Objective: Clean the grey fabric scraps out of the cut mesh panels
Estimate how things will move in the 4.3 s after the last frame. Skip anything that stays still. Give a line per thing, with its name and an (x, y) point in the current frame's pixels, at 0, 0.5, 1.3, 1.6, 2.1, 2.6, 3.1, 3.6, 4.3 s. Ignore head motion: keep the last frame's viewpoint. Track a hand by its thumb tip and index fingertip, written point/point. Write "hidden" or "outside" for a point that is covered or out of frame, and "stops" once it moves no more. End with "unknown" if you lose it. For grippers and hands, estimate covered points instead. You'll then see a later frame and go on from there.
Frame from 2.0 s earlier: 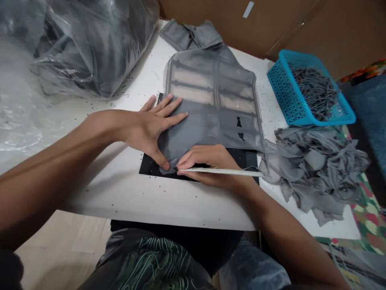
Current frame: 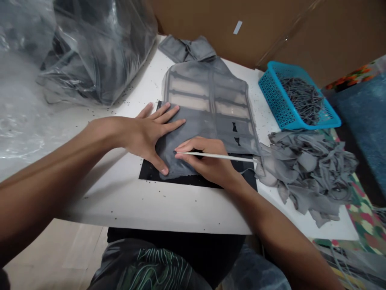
long thin white picking tool: (214, 155) (215, 165) (224, 158) (216, 161) (215, 170) (199, 175) (255, 160) (255, 166) (246, 180)
left hand: (171, 170)/(186, 119) (175, 166)/(186, 120) (173, 169)/(186, 119) (173, 168)/(185, 120) (173, 167)/(184, 120) (172, 169)/(184, 119) (203, 158)/(204, 129) (203, 164)/(207, 128) (201, 165)/(206, 128)
right hand: (176, 155)/(179, 156) (178, 157)/(178, 160) (184, 156)/(185, 154) (175, 158)/(177, 157) (179, 158)/(177, 161) (175, 146)/(173, 149) (213, 156)/(214, 156) (216, 156)/(215, 158) (214, 158)/(209, 160)

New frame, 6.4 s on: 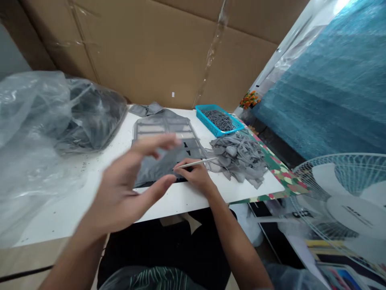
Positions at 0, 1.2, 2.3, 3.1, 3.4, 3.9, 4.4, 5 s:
long thin white picking tool: (196, 163) (192, 182) (190, 156) (159, 152) (161, 155) (164, 167) (163, 164) (162, 144)
left hand: (167, 172)/(168, 143) (167, 187)/(170, 179) (173, 189)/(173, 175) (177, 195)/(175, 180) (177, 194)/(173, 180) (178, 194)/(173, 180) (175, 194)/(174, 182) (137, 198)/(145, 190)
right hand: (175, 168)/(175, 169) (174, 179)/(171, 182) (170, 161)/(171, 163) (140, 165)/(141, 166) (141, 166)/(143, 168) (142, 170)/(145, 172) (142, 161)/(141, 166) (143, 158)/(146, 160)

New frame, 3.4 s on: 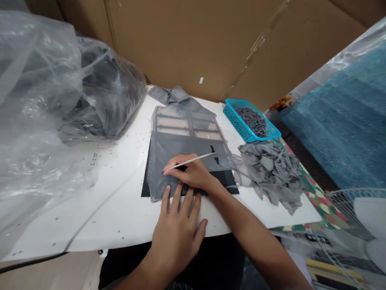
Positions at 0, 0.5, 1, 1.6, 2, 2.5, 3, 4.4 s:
long thin white picking tool: (189, 161) (193, 178) (189, 171) (193, 147) (192, 154) (189, 180) (192, 158) (219, 152)
left hand: (207, 215)/(200, 194) (206, 216)/(199, 194) (205, 217)/(201, 197) (161, 220)/(167, 206) (165, 186)/(168, 168) (165, 187)/(168, 171) unknown
right hand: (164, 173)/(166, 175) (164, 178)/(167, 180) (165, 165)/(161, 169) (168, 162)/(170, 164) (165, 162)/(167, 164) (165, 165)/(161, 170) (165, 160)/(164, 163) (196, 159)/(196, 160)

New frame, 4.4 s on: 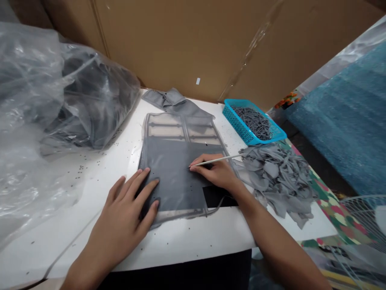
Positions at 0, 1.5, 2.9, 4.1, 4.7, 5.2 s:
long thin white picking tool: (215, 160) (216, 162) (200, 156) (185, 169) (179, 142) (180, 146)
left hand: (155, 201)/(159, 182) (181, 205)/(180, 184) (179, 214)/(180, 189) (174, 208)/(172, 190) (172, 207)/(173, 190) (169, 205)/(172, 191)
right hand: (190, 168)/(191, 169) (191, 167)/(191, 168) (174, 167)/(175, 169) (160, 170)/(152, 176) (157, 154)/(157, 155) (156, 157)/(157, 159)

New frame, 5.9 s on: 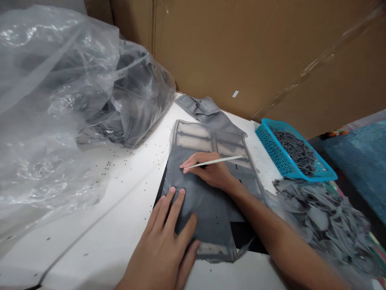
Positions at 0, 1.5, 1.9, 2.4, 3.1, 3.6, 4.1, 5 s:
long thin white picking tool: (212, 162) (210, 161) (208, 157) (199, 159) (243, 161) (241, 166) (244, 166) (249, 173)
grey cut mesh panel: (209, 176) (209, 176) (209, 176) (210, 181) (205, 182) (207, 186) stops
left hand: (196, 238)/(197, 217) (195, 238)/(197, 217) (191, 237)/(196, 217) (193, 240)/(195, 218) (215, 194)/(207, 144) (219, 188)/(209, 147) stops
right hand: (183, 169)/(183, 173) (184, 165)/(183, 167) (182, 164)/(184, 167) (190, 156)/(188, 166) (220, 169)/(218, 170) (217, 169)/(216, 171) (217, 169)/(217, 172) (222, 173)/(220, 176)

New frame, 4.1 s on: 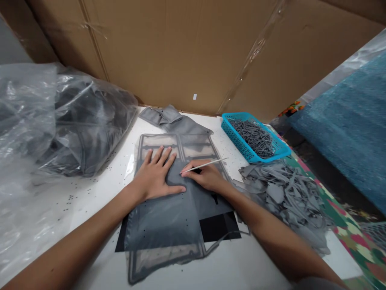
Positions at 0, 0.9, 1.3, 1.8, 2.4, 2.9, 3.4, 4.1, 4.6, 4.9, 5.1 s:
long thin white picking tool: (203, 165) (206, 170) (204, 173) (203, 163) (200, 157) (200, 166) (195, 163) (201, 172) (194, 158) (167, 154) (162, 154)
grey cut mesh panel: (175, 191) (175, 191) (175, 191) (175, 191) (175, 201) stops
right hand: (181, 173)/(182, 176) (183, 177)/(183, 179) (182, 179)/(182, 182) (180, 169)/(180, 172) (178, 170)/(180, 172) (177, 175)/(178, 176) (175, 167)/(176, 171) (177, 174)/(177, 175) (175, 164)/(177, 169) (150, 172)/(153, 173) (142, 172)/(145, 173)

